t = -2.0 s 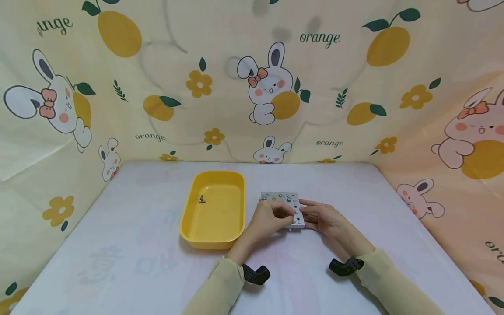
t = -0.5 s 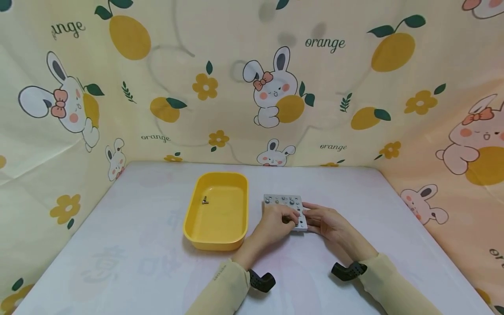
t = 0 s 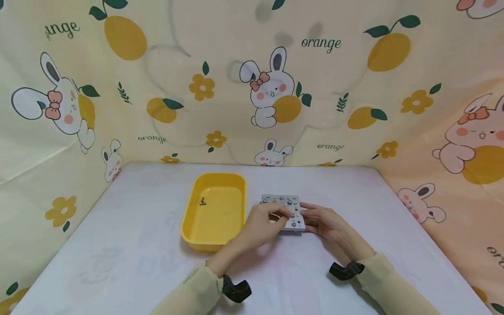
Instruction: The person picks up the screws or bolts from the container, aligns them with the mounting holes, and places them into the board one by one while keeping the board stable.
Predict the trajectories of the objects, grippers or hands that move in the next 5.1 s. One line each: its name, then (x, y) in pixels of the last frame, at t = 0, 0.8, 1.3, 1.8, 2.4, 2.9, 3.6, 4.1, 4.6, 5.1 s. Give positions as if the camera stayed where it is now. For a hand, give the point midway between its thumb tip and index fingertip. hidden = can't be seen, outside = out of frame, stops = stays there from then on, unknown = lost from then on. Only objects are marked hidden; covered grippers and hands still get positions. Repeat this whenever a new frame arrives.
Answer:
small silver screw: hidden hidden hidden hidden hidden (223, 207) (229, 214) (230, 212) (230, 198) (234, 187)
left hand: (292, 215) (213, 198) (222, 196) (224, 188) (214, 195) (227, 202) (234, 213) (235, 211) (234, 195) (237, 183)

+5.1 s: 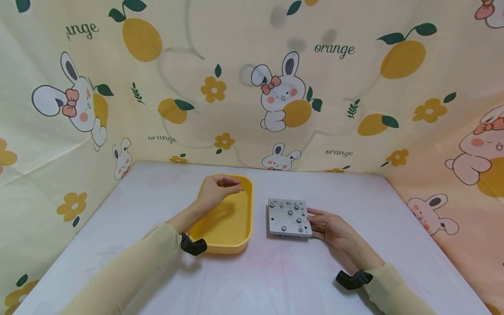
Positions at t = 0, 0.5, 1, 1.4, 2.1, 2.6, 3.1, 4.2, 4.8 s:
small silver screw: (242, 190) (250, 186) (268, 203) (272, 209) (274, 216) stops
left hand: (244, 185) (254, 185) (272, 202) (277, 209) (280, 213) (278, 216) (268, 196) (235, 193) (236, 196)

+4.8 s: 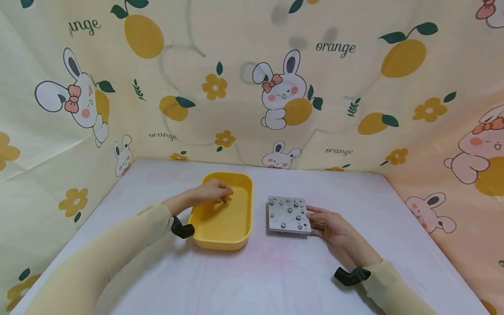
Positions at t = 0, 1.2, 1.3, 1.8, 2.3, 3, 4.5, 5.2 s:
small silver screw: (225, 201) (234, 222) (235, 220) (240, 220) (244, 218) (244, 223) (251, 187) (268, 193)
left hand: (237, 194) (239, 218) (240, 218) (245, 220) (249, 219) (248, 222) (257, 185) (275, 191)

